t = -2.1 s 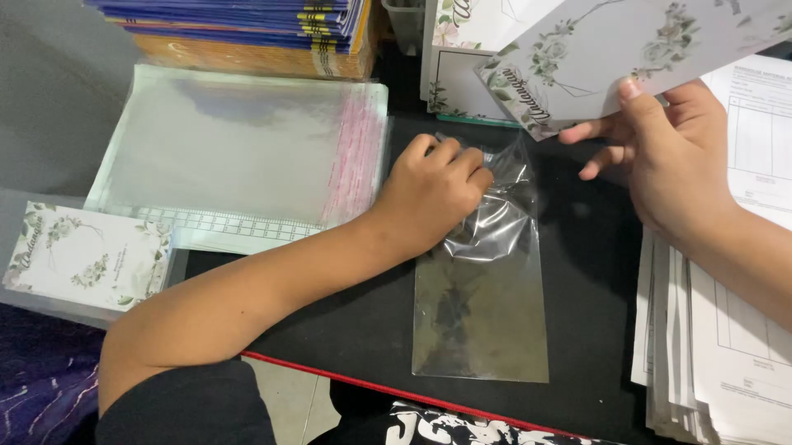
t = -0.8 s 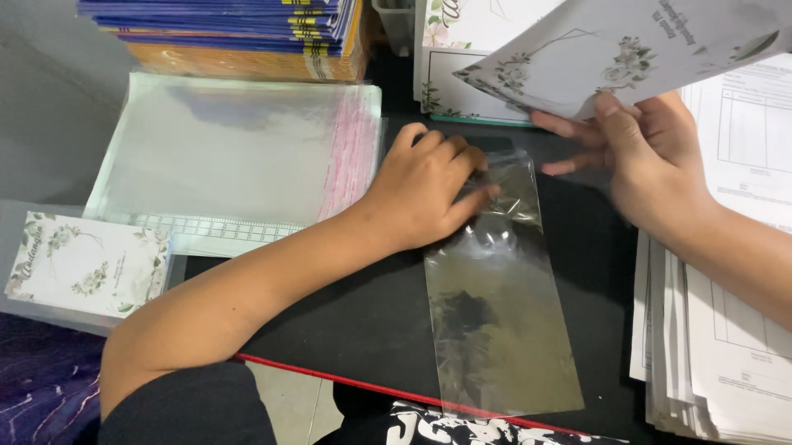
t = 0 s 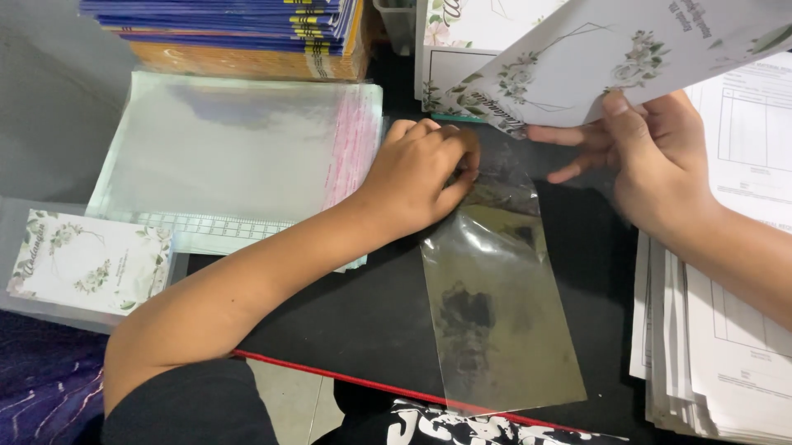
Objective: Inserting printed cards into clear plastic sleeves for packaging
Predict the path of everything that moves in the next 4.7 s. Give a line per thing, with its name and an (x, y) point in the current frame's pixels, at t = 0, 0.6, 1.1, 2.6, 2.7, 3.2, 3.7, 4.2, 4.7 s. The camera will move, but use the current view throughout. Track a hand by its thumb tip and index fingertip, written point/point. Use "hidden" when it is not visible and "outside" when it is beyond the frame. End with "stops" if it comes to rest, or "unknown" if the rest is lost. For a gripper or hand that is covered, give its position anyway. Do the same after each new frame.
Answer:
white floral invitation card: (625, 49) (610, 52) (578, 72) (612, 49) (614, 40) (629, 37) (629, 40) (639, 37) (634, 44)
clear plastic sleeve: (499, 282) (501, 291) (509, 293) (522, 252) (524, 248) (493, 216) (496, 188) (488, 180) (489, 180)
left hand: (470, 175)/(468, 168) (479, 164)/(476, 174) (497, 175)/(486, 173) (485, 180)/(487, 162) (483, 175)/(488, 156) (465, 124)/(484, 124) (452, 128)/(474, 105) (453, 95)/(463, 92) (464, 124)/(465, 95)
right hand: (607, 96)/(584, 71) (587, 102)/(555, 90) (559, 128)/(509, 141) (623, 85)/(593, 82) (624, 86)/(589, 91) (625, 81)/(586, 97) (622, 86)/(602, 68) (631, 79)/(617, 75) (625, 79)/(596, 103)

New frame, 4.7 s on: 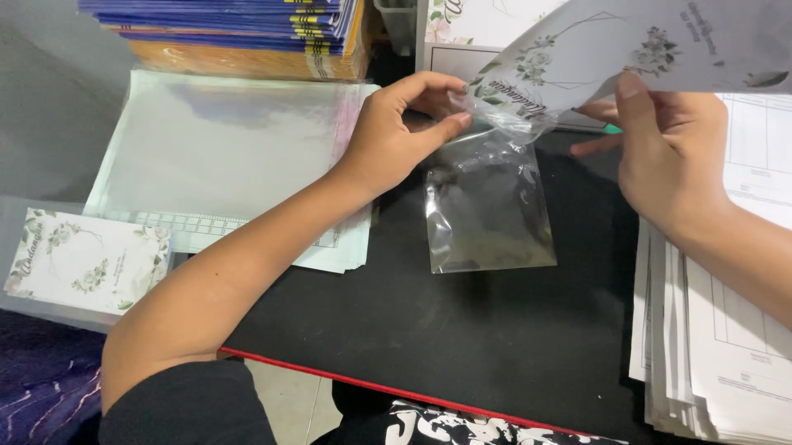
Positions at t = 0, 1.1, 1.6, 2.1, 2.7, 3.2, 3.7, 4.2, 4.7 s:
white floral invitation card: (637, 43) (602, 66) (593, 63) (604, 52) (601, 56) (599, 62) (591, 95) (589, 111) (602, 81)
clear plastic sleeve: (491, 179) (486, 191) (486, 193) (487, 193) (485, 196) (484, 199) (471, 197) (465, 197) (463, 197)
left hand: (467, 123)/(467, 93) (466, 112)/(473, 76) (464, 104)/(454, 129) (463, 126)/(471, 110) (468, 114)/(474, 101) (465, 133)/(477, 75) (482, 144)/(490, 74) (488, 141)/(498, 78) (474, 132)/(483, 121)
right hand: (628, 78)/(599, 103) (601, 111)/(588, 144) (605, 111)/(607, 157) (610, 93)/(610, 152) (600, 101)/(594, 161) (608, 112)/(597, 157) (577, 139)/(579, 180) (564, 157)/(567, 209) (591, 122)/(579, 171)

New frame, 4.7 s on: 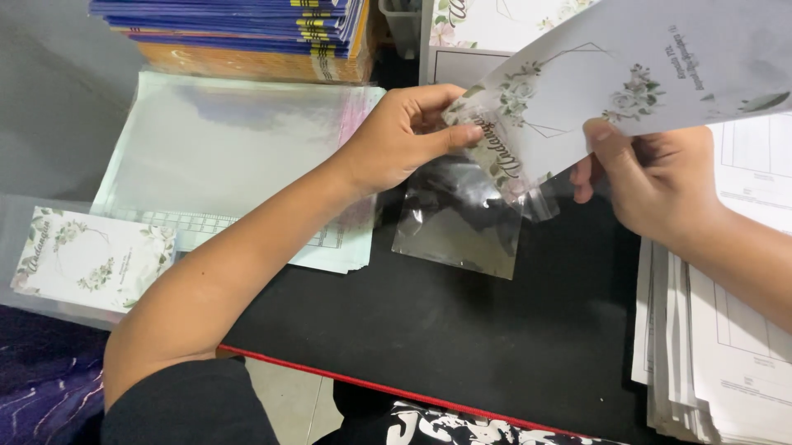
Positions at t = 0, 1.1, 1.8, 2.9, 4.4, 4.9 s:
white floral invitation card: (606, 84) (579, 100) (509, 160) (451, 233) (453, 270) (477, 248)
clear plastic sleeve: (468, 198) (465, 235) (467, 230) (454, 243) (457, 262) (479, 240)
left hand: (480, 134)/(488, 123) (476, 143)/(492, 140) (479, 147)/(488, 153) (486, 140)/(496, 141) (485, 143)/(498, 142) (488, 146)/(496, 165)
right hand: (595, 125)/(583, 173) (651, 78)/(637, 101) (573, 125)/(569, 94) (590, 155)/(526, 151) (527, 186)/(500, 178) (550, 146)/(532, 133)

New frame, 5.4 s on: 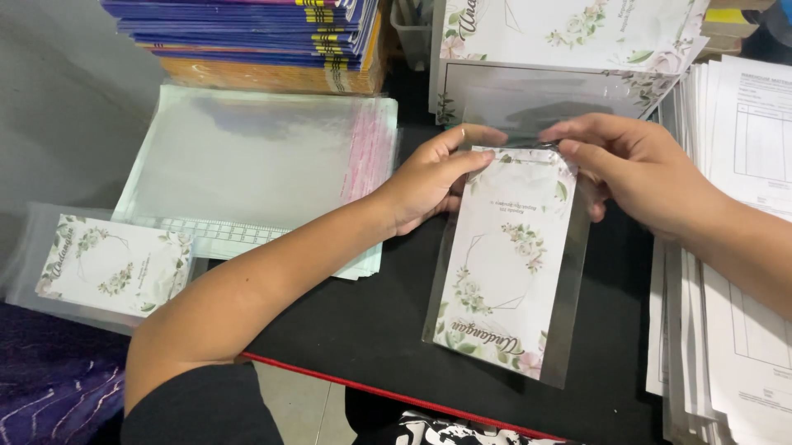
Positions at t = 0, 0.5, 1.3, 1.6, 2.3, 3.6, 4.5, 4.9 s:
white floral invitation card: (507, 257) (534, 243) (532, 243) (529, 237) (529, 222) (548, 191) (541, 183) (543, 185)
clear plastic sleeve: (510, 247) (539, 237) (539, 245) (534, 242) (533, 226) (552, 191) (547, 183) (546, 185)
left hand: (490, 156)/(504, 145) (489, 151)/(494, 136) (446, 107)/(490, 147) (472, 153)/(488, 131) (481, 133)/(501, 140) (502, 168)/(504, 162) (497, 166)/(495, 158) (501, 172)/(491, 166)
right hand: (565, 146)/(540, 142) (563, 147)/(544, 127) (590, 137)/(548, 155) (576, 132)/(551, 151) (572, 137)/(558, 111) (592, 114)/(589, 124) (588, 132)/(599, 153) (584, 122)/(585, 151)

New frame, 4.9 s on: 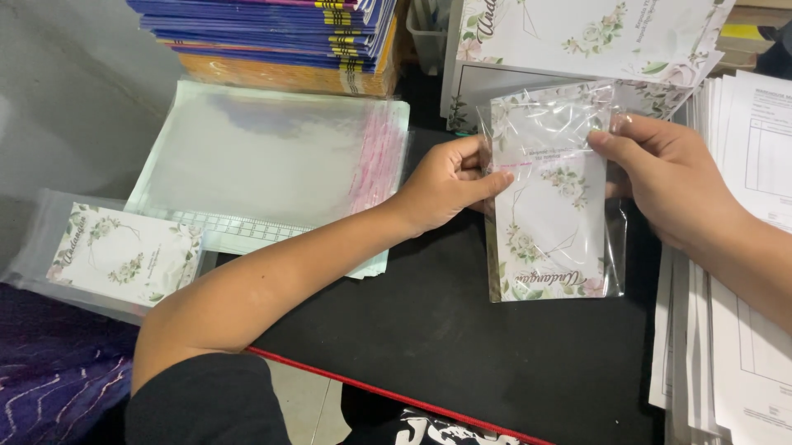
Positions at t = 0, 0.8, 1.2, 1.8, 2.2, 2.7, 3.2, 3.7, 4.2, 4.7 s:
white floral invitation card: (551, 194) (550, 194) (551, 198) (564, 207) (565, 214) (555, 208) (552, 203) (562, 208) stops
clear plastic sleeve: (554, 194) (554, 194) (555, 197) (567, 209) (568, 215) (561, 210) stops
left hand: (509, 179)/(500, 173) (509, 172)/(496, 173) (498, 151)/(493, 160) (483, 162)/(498, 118) (480, 144)/(501, 136) (469, 141)/(481, 147) (498, 155)/(472, 183) (506, 167)/(514, 172) (489, 144)/(489, 167) (471, 136)/(481, 164)
right hand: (594, 133)/(594, 162) (592, 133)/(584, 156) (593, 135)/(614, 177) (594, 145)/(628, 178) (592, 136)/(616, 178) (593, 146)/(617, 184) (597, 157)/(615, 181) (604, 133)/(610, 175) (599, 137)/(609, 179) (601, 135)/(622, 180)

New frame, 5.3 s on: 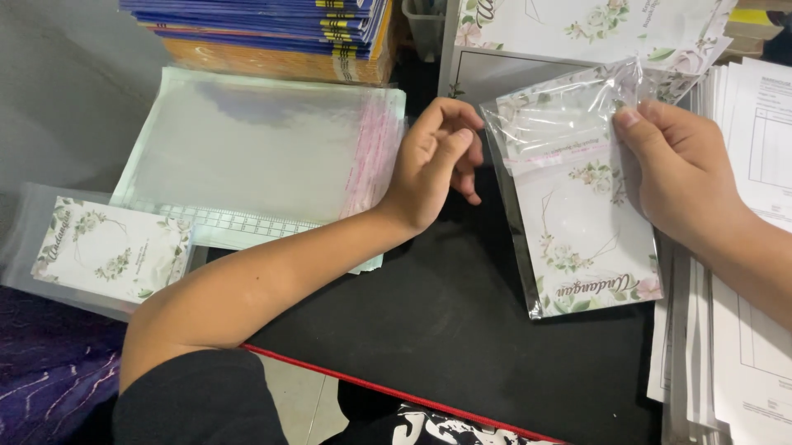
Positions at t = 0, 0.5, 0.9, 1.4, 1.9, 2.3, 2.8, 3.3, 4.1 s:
white floral invitation card: (578, 194) (567, 204) (571, 203) (575, 205) (565, 207) (568, 211) (571, 218) (575, 226) (551, 236)
clear plastic sleeve: (575, 194) (567, 206) (571, 205) (572, 206) (569, 207) (571, 211) (574, 219) (580, 224) (556, 237)
left hand: (469, 135)/(479, 129) (488, 133)/(491, 106) (478, 127)/(481, 113) (472, 132)/(482, 133) (502, 144)/(489, 121) (516, 172)/(514, 167) (519, 178)/(509, 175) (529, 251)/(528, 108) (507, 152)/(501, 146)
right hand: (625, 113)/(645, 164) (605, 132)/(589, 165) (618, 124)/(611, 159) (618, 120)/(587, 143) (603, 133)/(623, 177) (618, 133)/(600, 148) (610, 120)/(652, 101) (608, 121)/(602, 111) (613, 127)/(592, 132)

